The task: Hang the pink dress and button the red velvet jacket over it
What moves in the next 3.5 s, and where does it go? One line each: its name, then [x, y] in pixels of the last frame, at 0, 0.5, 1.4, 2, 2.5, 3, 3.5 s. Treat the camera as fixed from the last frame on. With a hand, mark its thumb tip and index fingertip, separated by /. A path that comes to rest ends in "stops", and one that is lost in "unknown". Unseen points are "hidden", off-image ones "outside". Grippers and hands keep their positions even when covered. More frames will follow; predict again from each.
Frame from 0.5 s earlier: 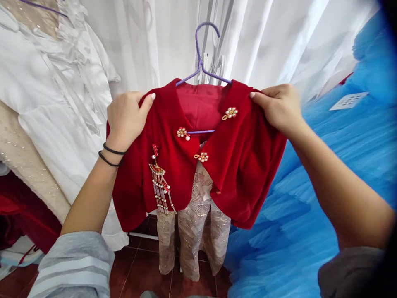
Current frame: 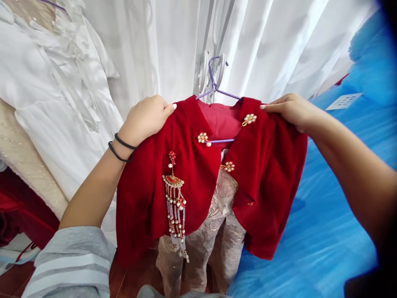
red velvet jacket: [210, 170] [207, 160] [208, 160] [198, 197] [208, 195] [201, 183] [199, 171]
pink brocade dress: [205, 244] [203, 244] [207, 246] [190, 259] [197, 260] [203, 245] [201, 232]
purple wire hanger: [216, 90] [211, 96] [207, 104] [187, 154] [214, 151] [215, 114] [217, 100]
left hand: [175, 108]/[166, 124] [174, 125]/[169, 124] [195, 150]/[193, 136] [190, 165]/[185, 154] [185, 172]/[191, 166] [174, 153]/[165, 156] [178, 136]/[175, 136]

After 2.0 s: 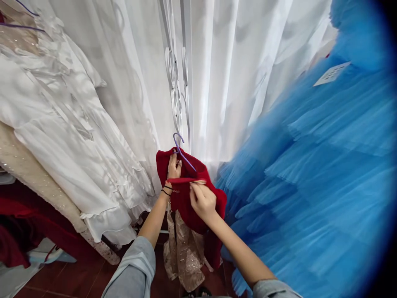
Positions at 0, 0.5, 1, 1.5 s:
red velvet jacket: [189, 190] [194, 187] [182, 175] [178, 165]
pink brocade dress: [185, 248] [186, 248] [185, 232] [182, 220]
purple wire hanger: [179, 151] [200, 144] [191, 108] [191, 94]
left hand: [180, 160]/[176, 150] [172, 167]/[178, 162] [151, 150]/[147, 155] [150, 134]/[150, 134]
right hand: [193, 186]/[188, 182] [223, 159]/[218, 154] [216, 121]/[210, 120] [207, 109]/[207, 110]

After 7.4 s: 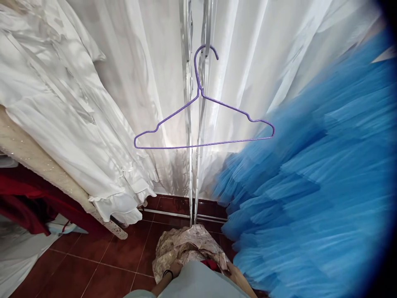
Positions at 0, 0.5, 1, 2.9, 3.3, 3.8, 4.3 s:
pink brocade dress: hidden [194, 247] [193, 247] [209, 193] [205, 195] [201, 196] [199, 195]

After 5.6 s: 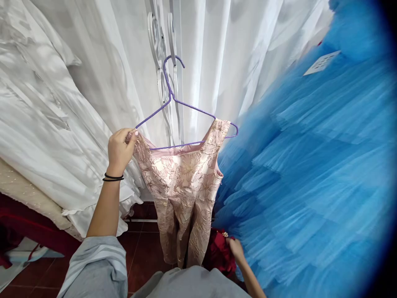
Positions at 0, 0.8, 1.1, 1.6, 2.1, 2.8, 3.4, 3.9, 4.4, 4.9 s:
red velvet jacket: hidden [223, 239] [195, 224] [192, 230] [183, 237] [178, 225] [176, 210] [170, 210] [169, 226] [187, 228]
left hand: [137, 133]/[137, 135] [191, 229]/[196, 209] [159, 209]/[157, 209] [88, 220]/[83, 220] [56, 192]/[48, 203] [88, 175]/[80, 158] [118, 163]/[122, 156] [120, 169]/[117, 167] [177, 144]/[177, 149] [177, 181]/[177, 156]

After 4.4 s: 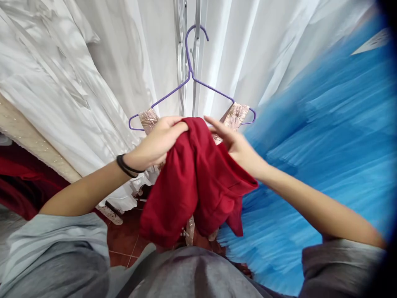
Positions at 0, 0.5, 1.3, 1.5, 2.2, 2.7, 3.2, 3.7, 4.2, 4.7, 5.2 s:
red velvet jacket: [194, 178] [200, 190] [150, 192] [128, 201] [119, 154] [165, 120] [172, 122] [180, 118] [183, 125] [187, 127] [186, 112]
left hand: [195, 123]/[193, 128] [192, 158]/[193, 135] [118, 160]/[111, 146] [136, 162]/[131, 159] [114, 106]/[109, 105] [182, 109]/[181, 107] [180, 116]/[191, 110] [140, 105]/[134, 102] [142, 118]/[138, 118] [138, 117]/[142, 120] [115, 109]/[115, 100]
right hand: [207, 149]/[201, 123] [201, 160]/[189, 159] [165, 154]/[151, 163] [121, 151]/[107, 151] [216, 90]/[210, 92] [188, 109]/[187, 115] [191, 115]/[194, 116] [227, 107]/[232, 104] [247, 103]/[241, 106] [253, 111]/[244, 110] [277, 93]/[271, 85]

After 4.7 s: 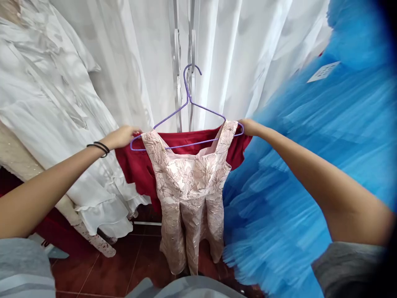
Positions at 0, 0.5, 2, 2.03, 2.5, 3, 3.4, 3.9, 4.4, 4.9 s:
red velvet jacket: [185, 143] [187, 131] [192, 155] [192, 155] [196, 157] [193, 156] stops
left hand: [139, 136]/[142, 139] [123, 132]/[122, 123] [189, 145]/[192, 141] [190, 143]/[192, 141] [196, 130]/[201, 120] [175, 150]/[174, 153] [173, 148]/[171, 150] [173, 157]/[168, 153] [172, 154]/[167, 152] [171, 159]/[166, 154]
right hand: [241, 126]/[234, 126] [260, 114]/[254, 107] [207, 165]/[208, 173] [211, 165]/[213, 174] [168, 171]/[170, 156] [229, 194]/[219, 197] [215, 199]/[216, 204] [199, 132]/[195, 128] [199, 125]/[196, 127] [199, 171]/[196, 164]

